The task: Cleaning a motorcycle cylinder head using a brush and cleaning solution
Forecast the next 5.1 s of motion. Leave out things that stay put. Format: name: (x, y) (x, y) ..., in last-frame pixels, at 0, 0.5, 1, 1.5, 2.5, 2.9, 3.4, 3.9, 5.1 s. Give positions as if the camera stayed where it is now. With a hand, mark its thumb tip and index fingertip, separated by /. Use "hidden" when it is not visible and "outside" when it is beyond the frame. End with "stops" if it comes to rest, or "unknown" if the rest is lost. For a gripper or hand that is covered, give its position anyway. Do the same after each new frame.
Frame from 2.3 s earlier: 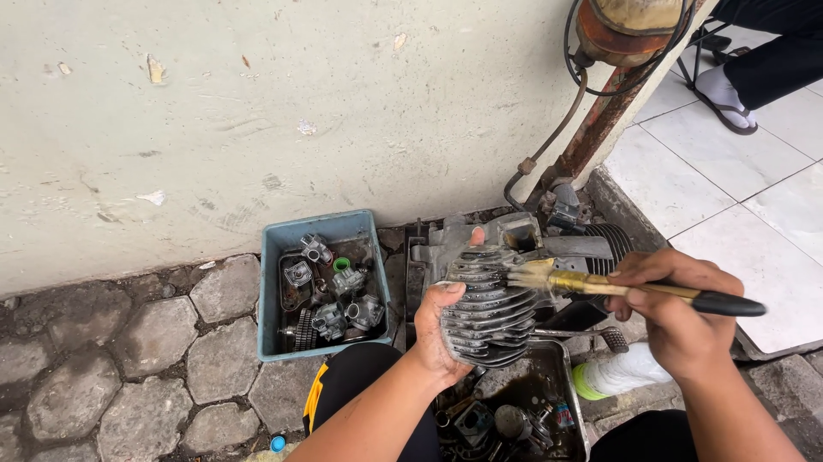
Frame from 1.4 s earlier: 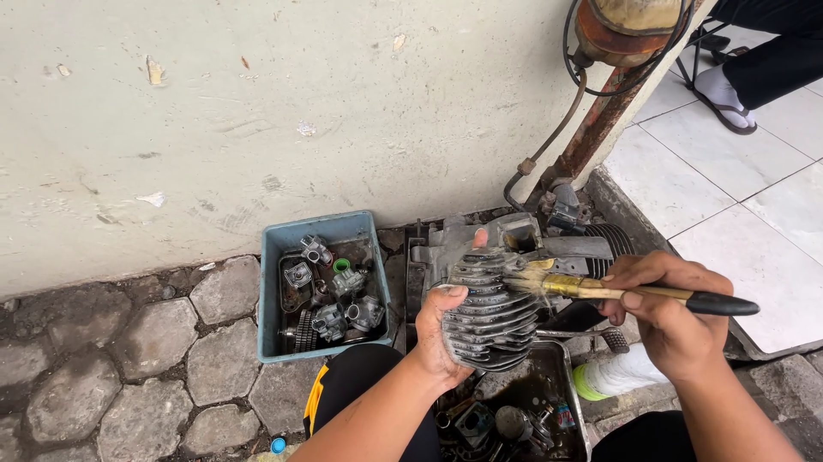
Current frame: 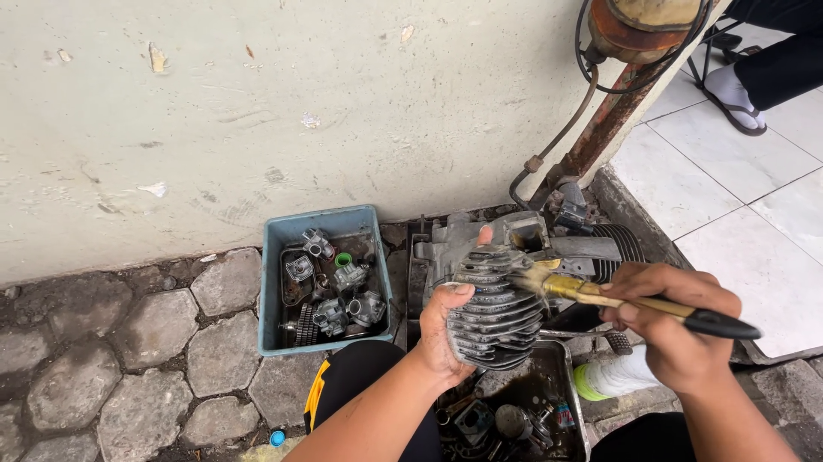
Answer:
finned metal cylinder head: (494, 309) (496, 310) (500, 310) (497, 309) (506, 322) stops
wooden paintbrush with black handle tip: (630, 304) (637, 302) (637, 316) (632, 311) (630, 300) (630, 294) (627, 306) (624, 302) (648, 311)
left hand: (469, 287)/(491, 231) (470, 287)/(491, 232) (484, 290)/(495, 234) (478, 286)/(487, 233) (491, 306)/(506, 240) (496, 305)/(511, 240) (498, 306)/(509, 240) (492, 303)/(505, 240) (496, 309)/(507, 241)
right hand: (622, 311)/(617, 296) (638, 315)/(631, 300) (641, 328)/(637, 305) (625, 312)/(630, 298) (631, 311)/(625, 292) (618, 294)/(614, 288) (624, 312)/(625, 299) (620, 310)/(614, 304) (650, 323)/(650, 301)

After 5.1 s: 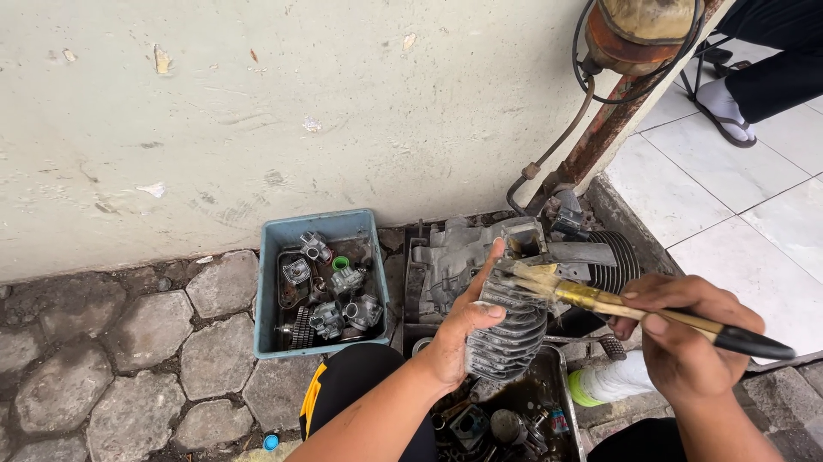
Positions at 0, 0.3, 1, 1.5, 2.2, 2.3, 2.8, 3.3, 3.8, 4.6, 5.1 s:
finned metal cylinder head: (508, 322) (509, 322) (507, 317) (505, 317) (508, 318) (511, 321) (510, 322) (503, 321) (501, 319) (502, 319) (489, 307)
wooden paintbrush with black handle tip: (643, 312) (627, 307) (622, 318) (616, 300) (629, 305) (615, 296) (614, 307) (634, 300) (624, 321) (617, 312) (625, 312)
left hand: (495, 309)/(505, 243) (500, 312)/(502, 247) (497, 302)/(498, 244) (493, 306)/(500, 242) (497, 308)/(501, 244) (500, 310)/(506, 246) (501, 311)/(504, 247) (482, 304)/(500, 242) (486, 302)/(500, 239) (486, 299)/(498, 242) (449, 280)/(481, 241)
right hand: (645, 324)/(645, 302) (627, 317)/(628, 299) (612, 316)/(612, 314) (608, 300)/(605, 294) (628, 315)/(631, 296) (600, 295)/(597, 290) (607, 308)/(603, 304) (637, 306)/(633, 291) (623, 330)/(622, 315) (615, 321)/(609, 307) (627, 319)/(631, 312)

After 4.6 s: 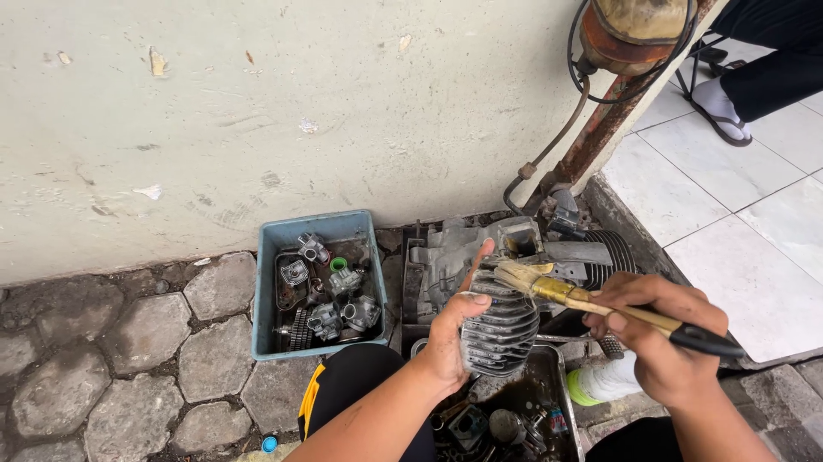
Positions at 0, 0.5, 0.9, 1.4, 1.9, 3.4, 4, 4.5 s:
finned metal cylinder head: (499, 318) (485, 306) (449, 286) (449, 288) (454, 291) (457, 293) (461, 293) (464, 294)
wooden paintbrush with black handle tip: (612, 311) (621, 311) (592, 343) (577, 334) (558, 346) (562, 344) (598, 322) (607, 322)
left hand: (482, 299)/(494, 242) (445, 280)/(477, 241) (411, 263)/(434, 240) (413, 264)/(428, 239) (425, 270)/(426, 237) (434, 272)/(428, 237) (426, 271)/(441, 234) (427, 271)/(447, 234)
right hand: (610, 320)/(604, 306) (622, 318)/(626, 311) (589, 350)/(579, 336) (570, 338)/(560, 335) (532, 346)/(535, 348) (549, 347)/(547, 342) (593, 323)/(585, 314) (594, 319)/(583, 315)

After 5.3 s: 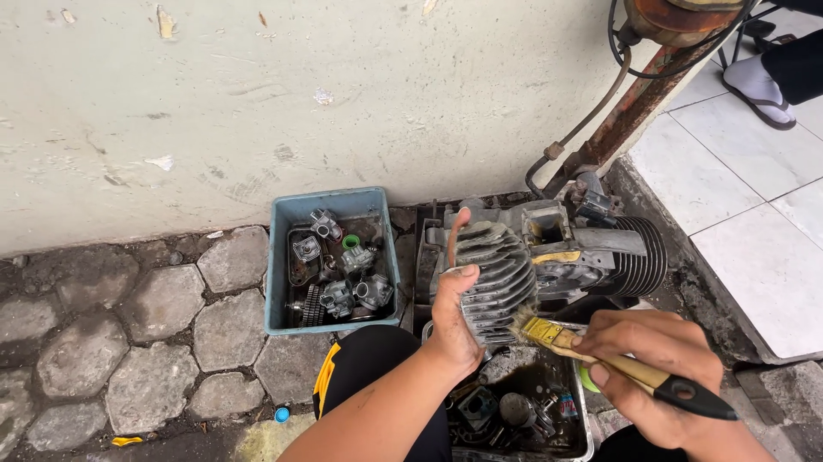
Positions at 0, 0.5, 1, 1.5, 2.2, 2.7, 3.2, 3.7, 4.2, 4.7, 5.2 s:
finned metal cylinder head: (494, 282) (494, 285) (497, 289) (491, 289) (493, 290) (498, 289) (493, 285) (508, 294) (511, 295) (504, 290) (501, 289)
wooden paintbrush with black handle tip: (615, 361) (616, 346) (649, 328) (657, 303) (655, 314) (615, 365) (611, 360) (671, 299) (670, 325) (667, 349) (649, 317)
left hand: (472, 273)/(469, 218) (473, 275)/(470, 218) (460, 264)/(483, 220) (437, 263)/(487, 215) (446, 269)/(480, 217) (467, 282)/(479, 225) (469, 275)/(468, 221) (481, 285)/(496, 226) (491, 289)/(492, 224) (489, 285)/(482, 219) (480, 278)/(479, 217)
right hand: (589, 360)/(586, 356) (596, 347)/(592, 343) (645, 335)/(633, 325) (664, 304)/(649, 295) (647, 318)/(636, 308) (599, 369)/(597, 371) (592, 347)/(593, 346) (662, 299)/(658, 288) (660, 330)/(658, 310) (688, 363)/(673, 336) (636, 313)/(642, 308)

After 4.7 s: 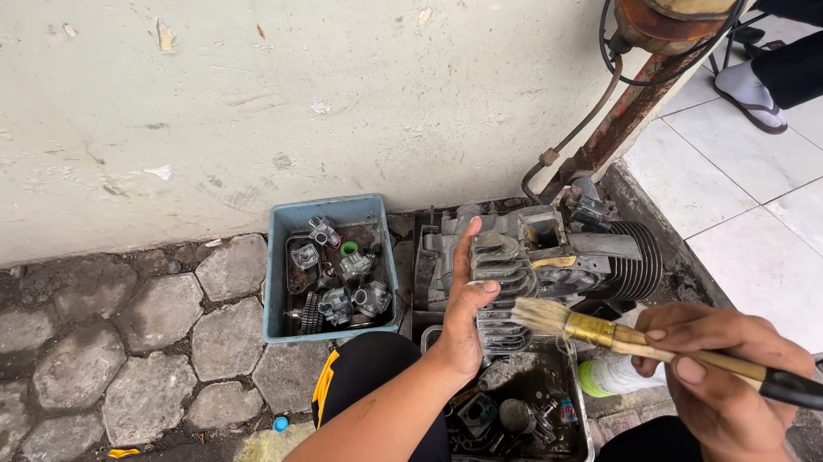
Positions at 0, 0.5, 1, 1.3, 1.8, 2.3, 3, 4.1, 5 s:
wooden paintbrush with black handle tip: (662, 350) (645, 319) (644, 338) (637, 340) (619, 355) (633, 352) (612, 367) (655, 329) (670, 306)
left hand: (487, 287)/(480, 222) (478, 281)/(477, 221) (480, 286)/(482, 222) (485, 290)/(474, 224) (492, 288)/(470, 225) (497, 285)/(464, 225) (495, 284)/(461, 223) (474, 280)/(482, 225) (454, 278)/(502, 225)
right hand: (684, 364)/(668, 338) (633, 315)/(638, 310) (629, 340)/(625, 332) (619, 334)/(618, 330) (606, 352)/(607, 348) (617, 341)/(615, 338) (601, 360)/(599, 355) (654, 334)/(644, 316) (659, 305)/(650, 294)

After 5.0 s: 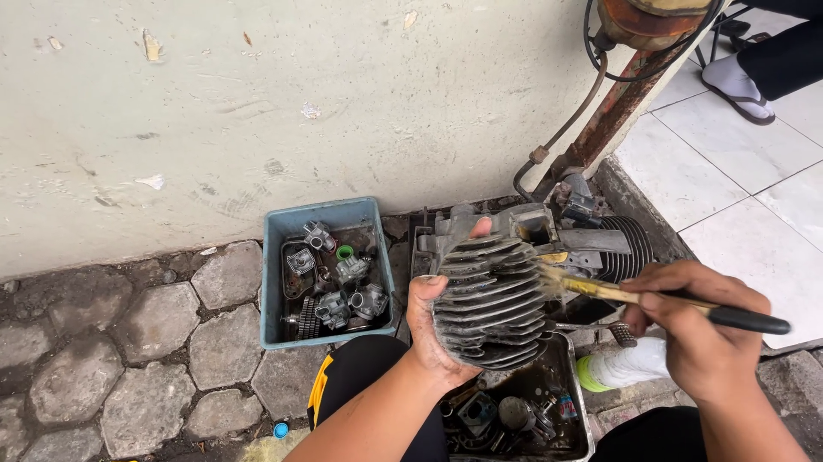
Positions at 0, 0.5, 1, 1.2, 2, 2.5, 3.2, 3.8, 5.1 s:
finned metal cylinder head: (490, 303) (490, 301) (493, 303) (494, 307) (487, 304) (490, 300) (505, 310) (493, 299) (497, 304)
wooden paintbrush with black handle tip: (656, 300) (657, 301) (672, 294) (679, 297) (647, 317) (649, 313) (649, 347) (631, 338) (634, 333)
left hand: (443, 280)/(489, 226) (437, 276)/(486, 225) (437, 278)/(490, 227) (438, 279)/(494, 228) (428, 277)/(484, 220) (432, 274)/(487, 221) (458, 280)/(508, 230) (442, 274)/(490, 223) (447, 275)/(501, 223)
right hand: (645, 300)/(636, 290) (646, 295)/(643, 291) (665, 296)/(664, 286) (678, 306)/(668, 290) (642, 334)/(637, 319) (630, 301)/(613, 302) (624, 344)/(611, 345) (609, 329)/(595, 324) (611, 335)/(595, 322)

